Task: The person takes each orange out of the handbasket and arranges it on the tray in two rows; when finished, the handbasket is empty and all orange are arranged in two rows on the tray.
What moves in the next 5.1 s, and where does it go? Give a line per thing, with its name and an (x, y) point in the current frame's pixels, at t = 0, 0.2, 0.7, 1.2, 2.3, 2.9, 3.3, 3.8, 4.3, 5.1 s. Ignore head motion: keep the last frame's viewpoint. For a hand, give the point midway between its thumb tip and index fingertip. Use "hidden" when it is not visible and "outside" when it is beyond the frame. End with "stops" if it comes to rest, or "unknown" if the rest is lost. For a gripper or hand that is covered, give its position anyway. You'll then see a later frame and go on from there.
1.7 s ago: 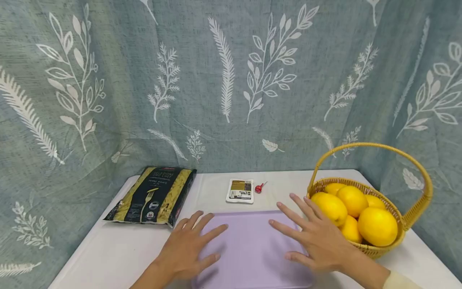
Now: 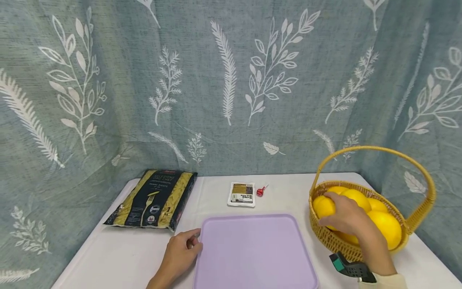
yellow-orange citrus fruit: (327, 209) (327, 208) (323, 208) (290, 200) (242, 222) (220, 225) (213, 225) stops
right hand: (310, 205) (310, 205) (305, 201) (272, 195) (226, 212) (206, 219) (200, 219) (199, 218) (201, 220) (207, 215)

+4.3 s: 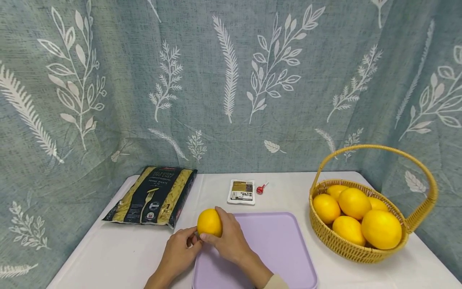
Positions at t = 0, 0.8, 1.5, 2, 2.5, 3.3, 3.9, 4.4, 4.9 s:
yellow-orange citrus fruit: (381, 229) (381, 229) (381, 229) (381, 229) (381, 229) (380, 227) (381, 217) (358, 200) (332, 192)
right hand: (201, 217) (207, 212) (256, 186) (317, 173) (352, 183) (355, 210) (362, 200) (339, 184) (314, 177)

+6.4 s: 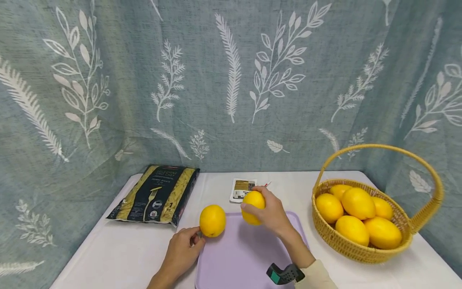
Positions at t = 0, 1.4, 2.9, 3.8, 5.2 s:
yellow-orange citrus fruit: (253, 208) (239, 218) stops
yellow-orange citrus fruit: (359, 204) (359, 204) (359, 204) (358, 203) (359, 193)
right hand: (238, 195) (231, 203) (315, 172) (339, 188) (347, 177)

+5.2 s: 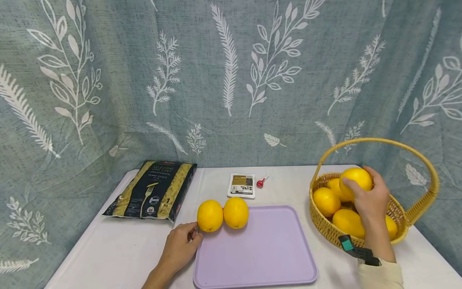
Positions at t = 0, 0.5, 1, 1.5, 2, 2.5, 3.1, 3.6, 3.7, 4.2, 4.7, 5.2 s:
yellow-orange citrus fruit: (356, 184) (342, 177) (319, 178) (288, 189) (274, 202) (264, 207) (262, 206) (261, 204) (261, 205) (261, 204) (265, 202) (265, 202)
right hand: (344, 170) (329, 165) (305, 166) (274, 179) (261, 191) (252, 197) (252, 195) (250, 197) (251, 197) (252, 195) (256, 189) (267, 181)

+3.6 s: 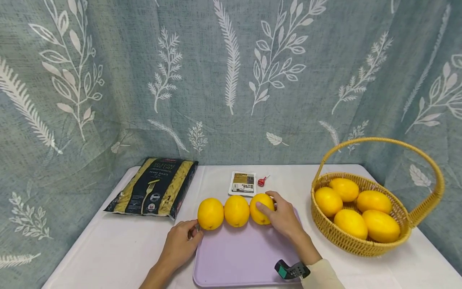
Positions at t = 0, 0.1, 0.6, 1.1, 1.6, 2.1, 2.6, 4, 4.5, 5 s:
yellow-orange citrus fruit: (328, 201) (328, 201) (328, 201) (328, 201) (328, 201) (328, 201) (328, 201) (325, 199) (325, 195) (325, 192)
right hand: (252, 196) (252, 196) (253, 194) (258, 188) (268, 181) (293, 176) (309, 180) (310, 191) (309, 187) (311, 181)

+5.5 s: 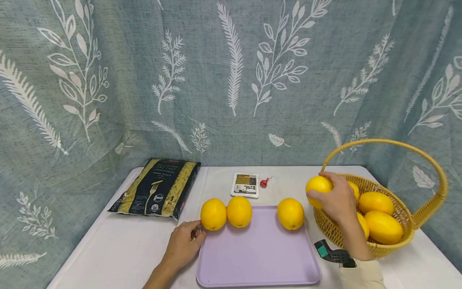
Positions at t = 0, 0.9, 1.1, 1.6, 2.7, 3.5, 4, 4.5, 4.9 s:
yellow-orange citrus fruit: (290, 214) (277, 214) (274, 213) (266, 215) stops
yellow-orange citrus fruit: (320, 192) (295, 196) (293, 199) (290, 209) stops
right hand: (303, 181) (283, 181) (276, 187) (274, 204) (269, 206) (271, 201) (277, 194) (289, 190) (312, 190)

